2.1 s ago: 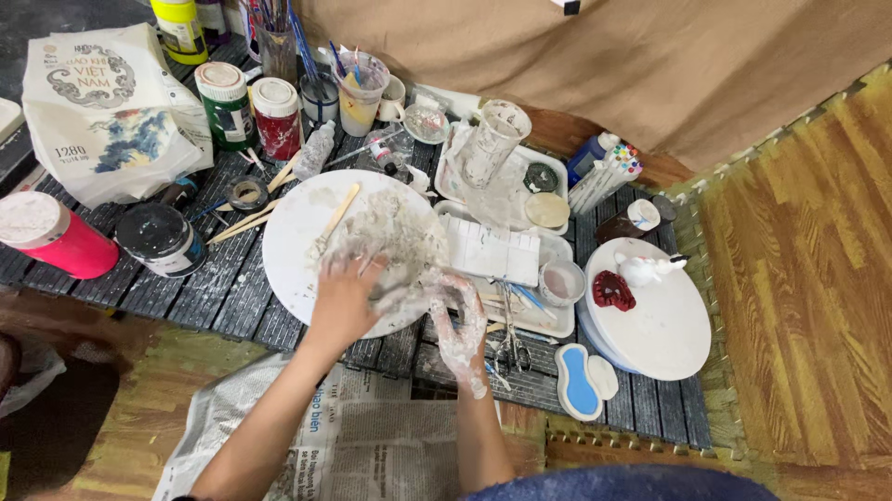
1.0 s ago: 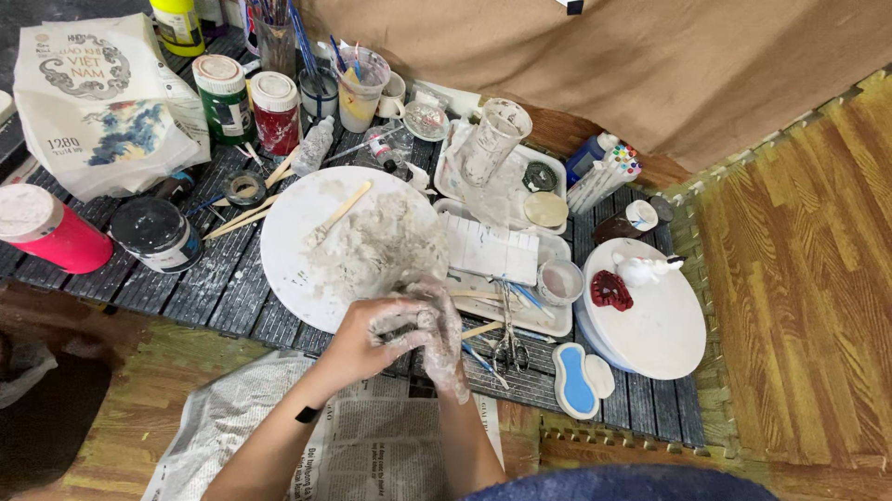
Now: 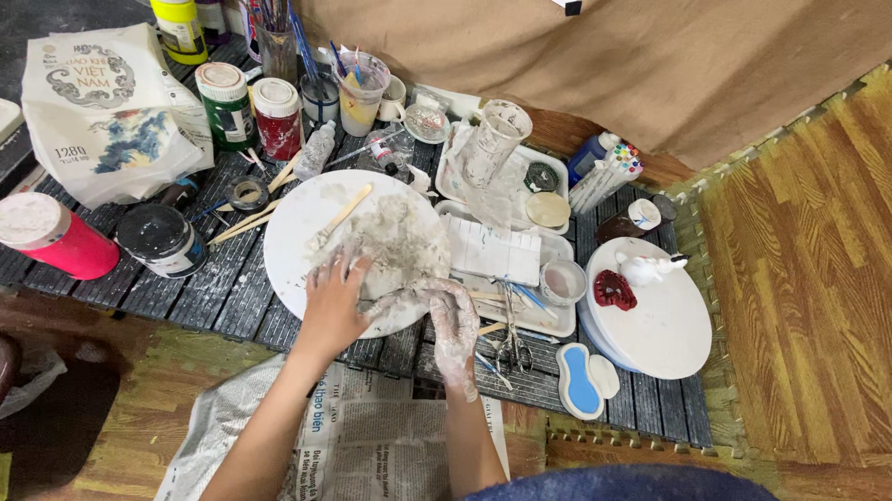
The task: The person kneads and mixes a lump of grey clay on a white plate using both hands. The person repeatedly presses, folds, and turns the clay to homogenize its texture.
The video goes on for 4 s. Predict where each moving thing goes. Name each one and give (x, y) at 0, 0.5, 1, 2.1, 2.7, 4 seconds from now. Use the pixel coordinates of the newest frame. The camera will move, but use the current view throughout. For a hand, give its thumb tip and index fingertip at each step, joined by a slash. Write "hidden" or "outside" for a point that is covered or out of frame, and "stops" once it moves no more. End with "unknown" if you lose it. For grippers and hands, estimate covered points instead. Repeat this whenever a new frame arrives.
left hand: (389, 301)/(370, 252) (391, 295)/(356, 255) (388, 335)/(389, 276) (359, 287)/(349, 279) (369, 304)/(362, 258) (333, 275)/(307, 228)
right hand: (432, 300)/(433, 285) (441, 307)/(437, 295) (497, 303)/(442, 263) (458, 366)/(443, 278) (386, 286)/(392, 255) (420, 269)/(423, 261)

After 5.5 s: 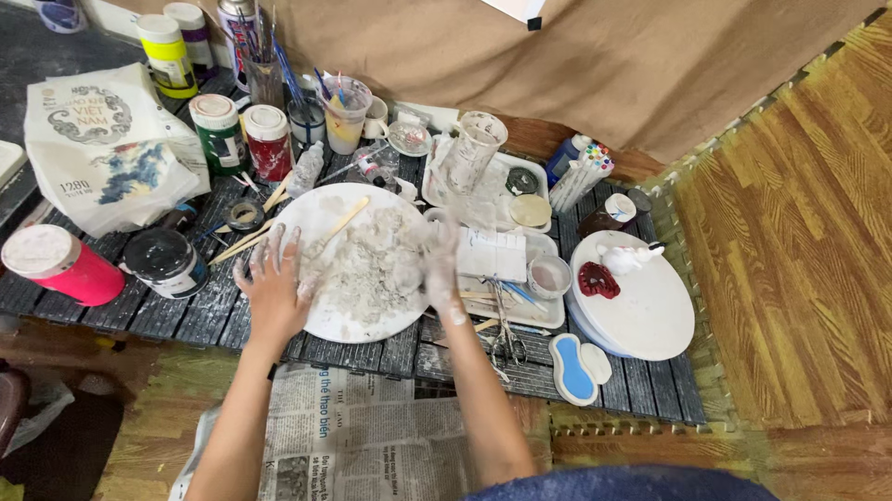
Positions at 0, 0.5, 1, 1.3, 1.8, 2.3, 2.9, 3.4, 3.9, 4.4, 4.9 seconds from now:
lump of grey clay: (376, 267) (388, 256) (383, 266) (387, 269) (373, 257) (361, 257) (366, 254) (368, 264) (367, 260) (374, 255) (368, 260)
left hand: (320, 279)/(297, 234) (432, 294)/(427, 259) (440, 325)/(421, 265) (436, 314)/(408, 260) (400, 260)/(356, 219) (382, 272)/(347, 225) (399, 262)/(353, 206) (390, 274)/(366, 234) (400, 264)/(352, 212) (413, 259)/(367, 215) (403, 264)/(344, 218)
right hand: (415, 249)/(428, 223) (441, 263)/(472, 228) (442, 261)/(469, 231) (419, 263)/(448, 233) (375, 253)/(389, 207) (370, 252)/(373, 206) (379, 253)/(386, 213) (379, 244)/(382, 217) (373, 244)/(378, 220) (377, 254)/(381, 217) (368, 252)/(376, 219)

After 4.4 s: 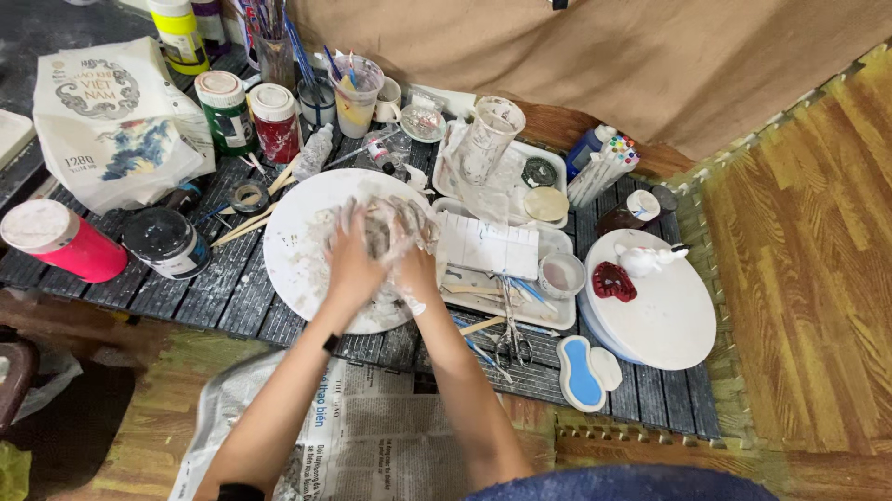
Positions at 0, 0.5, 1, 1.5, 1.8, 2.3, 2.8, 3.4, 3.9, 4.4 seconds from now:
lump of grey clay: (374, 241) (366, 245) (362, 255) (363, 255) (361, 253) (367, 254) (361, 253) (360, 263) (340, 256) (355, 256)
left hand: (413, 246)/(367, 198) (402, 252)/(342, 200) (347, 230)/(337, 226) (406, 316)/(397, 272) (390, 310)/(378, 273) (391, 318)/(381, 280) (385, 303)/(372, 275) (360, 317)/(366, 279) (382, 277)/(390, 258) (375, 268)/(373, 255)
right hand: (377, 239)/(383, 201) (366, 237)/(376, 203) (364, 241)/(379, 203) (376, 237)/(383, 205) (379, 234)/(383, 204) (413, 218)/(401, 200) (412, 229)/(414, 206) (409, 221)/(427, 201) (465, 199)/(397, 176) (385, 226)/(366, 204)

